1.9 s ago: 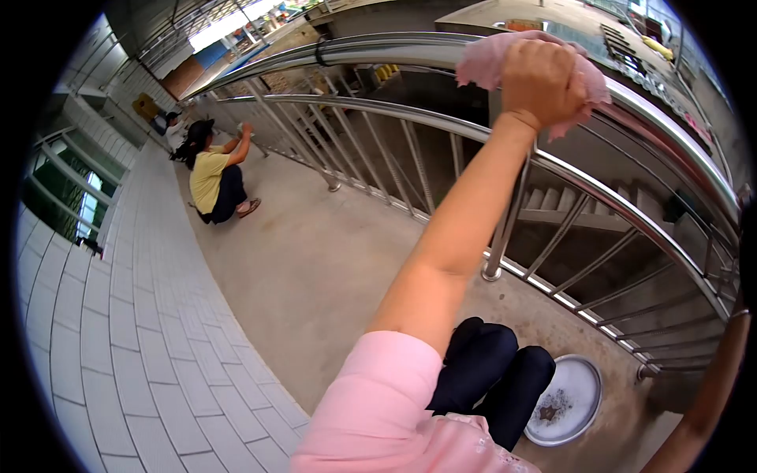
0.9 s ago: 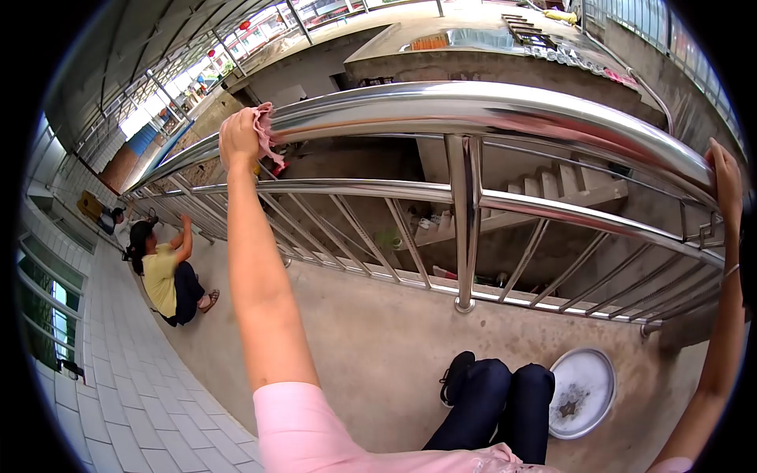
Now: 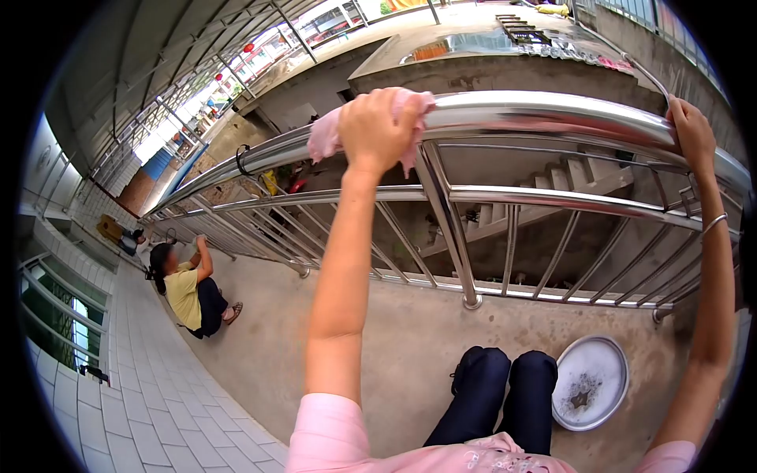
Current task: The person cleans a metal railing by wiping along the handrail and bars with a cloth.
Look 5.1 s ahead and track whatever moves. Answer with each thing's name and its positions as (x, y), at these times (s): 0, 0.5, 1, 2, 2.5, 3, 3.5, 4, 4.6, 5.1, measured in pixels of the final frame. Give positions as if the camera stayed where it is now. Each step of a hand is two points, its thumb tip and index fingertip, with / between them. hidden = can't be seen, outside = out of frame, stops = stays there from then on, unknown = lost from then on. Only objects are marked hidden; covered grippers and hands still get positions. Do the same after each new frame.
pink cleaning cloth: (373, 124) (419, 145) (389, 216) (298, 202) (288, 201) (368, 193) (395, 190) (421, 110) (527, 114) (560, 109)
left hand: (421, 97)/(402, 95) (467, 161)/(455, 134) (398, 209)/(383, 191) (306, 184)/(306, 183) (308, 184)/(308, 187) (389, 178)/(385, 176) (412, 191)/(413, 183) (461, 125)/(439, 90) (593, 143)/(570, 92) (610, 121)/(583, 87)
right hand: (671, 92)/(675, 115) (672, 93)/(674, 114) (673, 93)/(677, 115) (679, 95)/(683, 116) (678, 95)/(684, 117) (672, 91)/(679, 115) (672, 93)/(676, 116) (673, 92)/(676, 115) (679, 102)/(682, 120) (653, 79)/(653, 76)

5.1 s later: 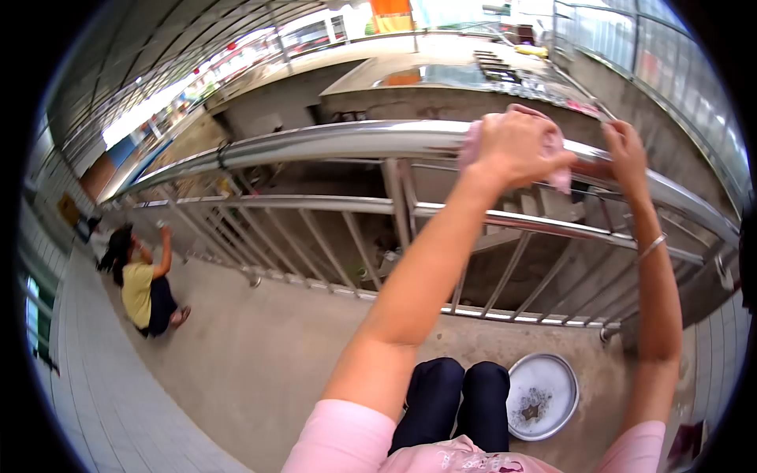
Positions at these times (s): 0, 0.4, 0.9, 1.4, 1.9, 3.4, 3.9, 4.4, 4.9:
pink cleaning cloth: (520, 142) (504, 137) (482, 133) (483, 123) (491, 131) (475, 158) (455, 157) (526, 160) (629, 192)
left hand: (561, 154)/(543, 126) (485, 103)/(483, 99) (446, 107)/(446, 109) (427, 93)/(425, 85) (446, 108)/(451, 101) (436, 111)/(429, 112) (430, 101)/(413, 129) stops
right hand: (607, 121)/(608, 118) (535, 135)/(534, 131) (539, 118)/(543, 136) (544, 114)/(548, 134) (554, 112)/(551, 129) (534, 125)/(538, 125) (446, 121)/(459, 118) (546, 130)/(549, 124) (649, 164)/(649, 162)

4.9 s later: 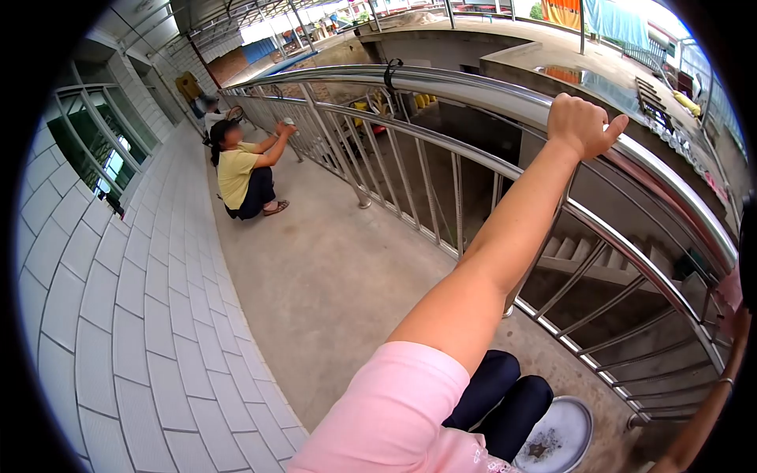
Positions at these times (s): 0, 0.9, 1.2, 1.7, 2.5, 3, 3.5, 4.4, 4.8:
pink cleaning cloth: (730, 296) (723, 276) (699, 238) (639, 186) (628, 178) (648, 188) (718, 265) (715, 265) (696, 239)

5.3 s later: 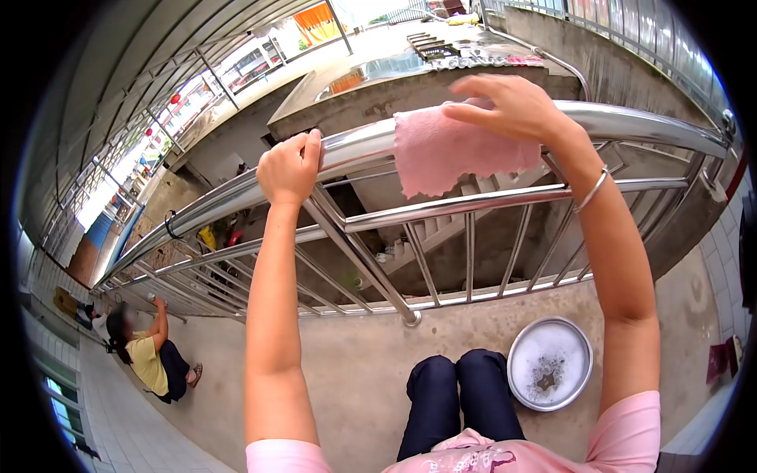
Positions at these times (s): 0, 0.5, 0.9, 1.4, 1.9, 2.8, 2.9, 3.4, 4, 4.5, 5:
pink cleaning cloth: (464, 147) (452, 146) (454, 145) (456, 141) (455, 147) (447, 150) (439, 153) (430, 155) (433, 157) (471, 147) (497, 140)
left hand: (314, 128)/(313, 152) (313, 130)/(312, 153) (313, 128)/(312, 152) (312, 129)/(311, 152) (313, 130)/(311, 155) (315, 130)/(310, 148) (321, 134)/(315, 146) (295, 153)/(297, 143) (423, 410)/(403, 391) (422, 430)/(402, 409) (425, 428)/(408, 407)
right hand: (458, 109)/(465, 91) (463, 118)/(488, 90) (395, 137)/(414, 111) (401, 145)/(404, 106) (402, 152)/(407, 109) (403, 114)/(409, 110) (405, 111)/(410, 108) (399, 112)/(406, 109) (397, 112)/(406, 105) (478, 117)/(476, 84) (522, 128)/(499, 82)

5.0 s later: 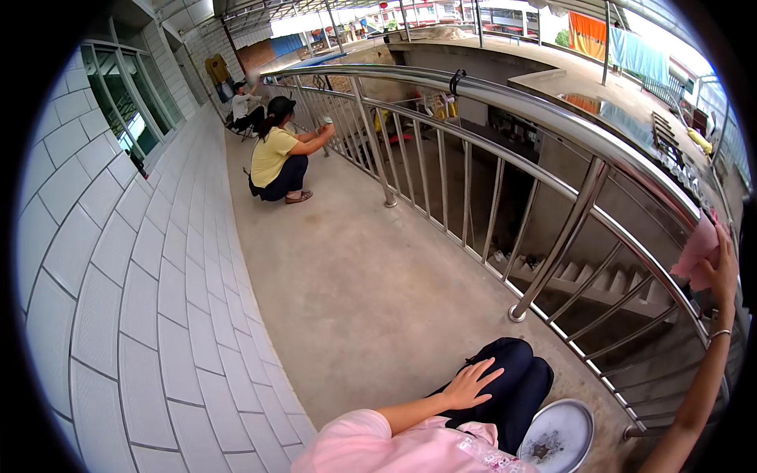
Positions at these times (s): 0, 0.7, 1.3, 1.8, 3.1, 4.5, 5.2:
pink cleaning cloth: (700, 252) (709, 370) (623, 244) (673, 303) (701, 327) (714, 227) (606, 104)
left hand: (489, 392)/(502, 365) (495, 395)/(509, 369) (537, 357)/(544, 331) (603, 248)/(615, 223) (609, 246)/(614, 221) (609, 236)/(617, 214) (382, 317)/(370, 310)
right hand: (710, 260)/(720, 224) (722, 361)/(723, 355) (629, 244)/(631, 231) (676, 310)/(689, 297) (690, 333)/(703, 322) (715, 220)/(713, 223) (608, 97)/(602, 94)

